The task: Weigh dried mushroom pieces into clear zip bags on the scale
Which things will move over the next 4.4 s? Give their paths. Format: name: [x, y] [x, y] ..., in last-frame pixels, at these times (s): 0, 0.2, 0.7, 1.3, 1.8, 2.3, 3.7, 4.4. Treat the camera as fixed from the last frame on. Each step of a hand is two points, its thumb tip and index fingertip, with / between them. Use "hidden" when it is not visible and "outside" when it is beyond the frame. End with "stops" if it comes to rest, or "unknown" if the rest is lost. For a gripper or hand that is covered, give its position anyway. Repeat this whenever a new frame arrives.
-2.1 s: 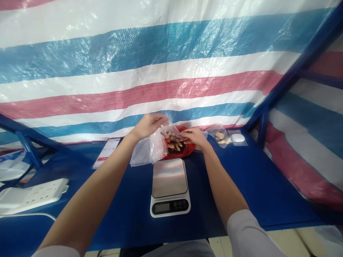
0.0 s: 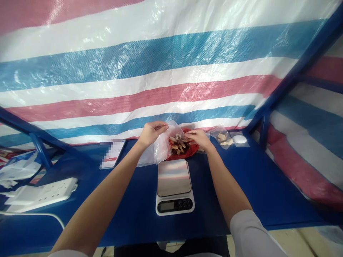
clear zip bag: [175, 132] [174, 130] [173, 126] [173, 127] [174, 126] [170, 126] [171, 130] [171, 127]
left hand: [171, 127]/[168, 126] [169, 125]/[167, 126] [171, 120]/[170, 122] [171, 119]/[169, 121] [171, 118]/[169, 120] [165, 114]/[164, 118] [165, 120]/[163, 124] [166, 116]/[165, 120]

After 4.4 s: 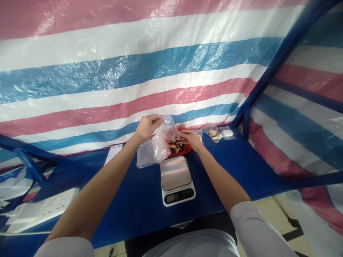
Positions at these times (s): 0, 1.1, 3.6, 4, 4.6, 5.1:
clear zip bag: [168, 128] [151, 153] [145, 152] [143, 152] [144, 155] [144, 155]
left hand: [164, 120]/[163, 123] [141, 151]/[142, 151] [153, 169]/[154, 161] [151, 169]/[153, 163] [143, 167]/[143, 158] [152, 166]/[152, 159]
right hand: [178, 133]/[178, 134] [161, 138]/[162, 137] [149, 153]/[148, 152] [148, 150]/[145, 151] [182, 149]/[177, 147] [198, 155]/[194, 150]

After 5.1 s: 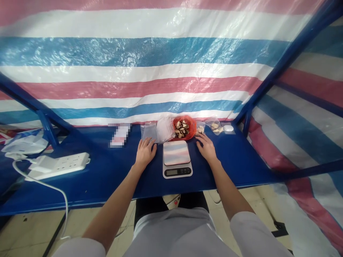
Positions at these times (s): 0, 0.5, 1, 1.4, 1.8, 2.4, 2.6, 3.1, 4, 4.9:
clear zip bag: [200, 128] [200, 128] [200, 128] [200, 128] [200, 128] [201, 127] [202, 129] [199, 124] [164, 135] [158, 146]
left hand: [155, 145]/[156, 140] [155, 145]/[156, 141] [157, 139]/[158, 134] [158, 139]/[158, 134] [158, 140]/[158, 135] [158, 140]/[158, 135] [157, 139]/[158, 135] [167, 132]/[170, 128] [163, 131]/[157, 123] [163, 134]/[162, 138]
right hand: [198, 142]/[194, 138] [198, 143]/[195, 139] [196, 137]/[197, 129] [199, 135]/[198, 129] [198, 136]/[198, 130] [199, 132]/[197, 132] [203, 130]/[203, 130] [206, 125]/[205, 123] [181, 132]/[179, 126] [168, 136]/[165, 135]

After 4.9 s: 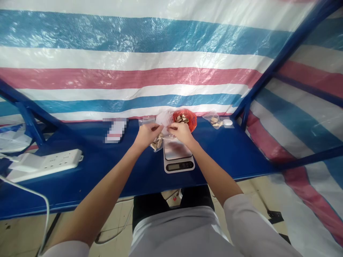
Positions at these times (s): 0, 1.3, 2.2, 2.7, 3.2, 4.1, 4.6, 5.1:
clear zip bag: [158, 140] [159, 142] [159, 142] [160, 139] [164, 127] [171, 110] [176, 108] [177, 107]
left hand: [163, 127]/[161, 131] [169, 130]/[166, 132] [163, 133]/[161, 138] [161, 131]/[158, 130] [163, 138]/[162, 131] [168, 113]/[164, 108] [168, 107]/[168, 103] [173, 103]/[173, 99]

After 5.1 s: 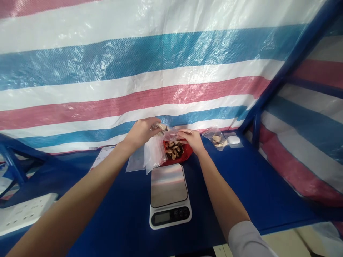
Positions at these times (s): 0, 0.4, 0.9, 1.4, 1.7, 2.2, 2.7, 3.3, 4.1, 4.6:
left hand: [161, 130]/[162, 124] [166, 129]/[165, 126] [165, 123]/[163, 126] [164, 130]/[161, 130] [162, 127]/[159, 128] [165, 124]/[161, 126] [162, 123]/[159, 125] [163, 123]/[160, 125] [166, 120]/[165, 123] [160, 123]/[159, 126]
right hand: [177, 132]/[178, 131] [180, 134]/[180, 133] [177, 136]/[176, 136] [180, 137]/[179, 136] [178, 136]/[178, 136] [179, 134]/[179, 135] [180, 134]/[180, 134] [178, 137]/[178, 139] [184, 134]/[184, 134] [177, 139]/[178, 140]

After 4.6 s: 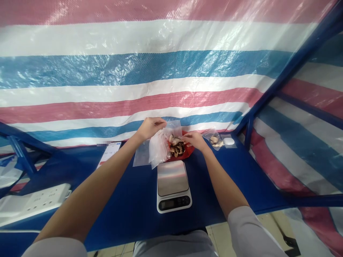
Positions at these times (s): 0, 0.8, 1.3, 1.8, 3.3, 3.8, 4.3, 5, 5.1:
clear zip bag: [173, 131] [170, 128] [165, 137] [163, 155] [145, 150] stops
left hand: [168, 124]/[166, 127] [163, 123]/[161, 123] [160, 134]/[159, 135] [154, 159]/[156, 157] [147, 170]/[150, 164] [146, 170]/[150, 164] [145, 170]/[149, 164] [149, 162]/[150, 156] [150, 162]/[151, 155]
right hand: [181, 139]/[181, 139] [182, 129]/[182, 127] [179, 132]/[179, 131] [172, 152]/[173, 147] [142, 139]/[138, 140] [147, 152]/[147, 154] [149, 153]/[147, 153] [207, 155]/[203, 153] [210, 153]/[207, 150]

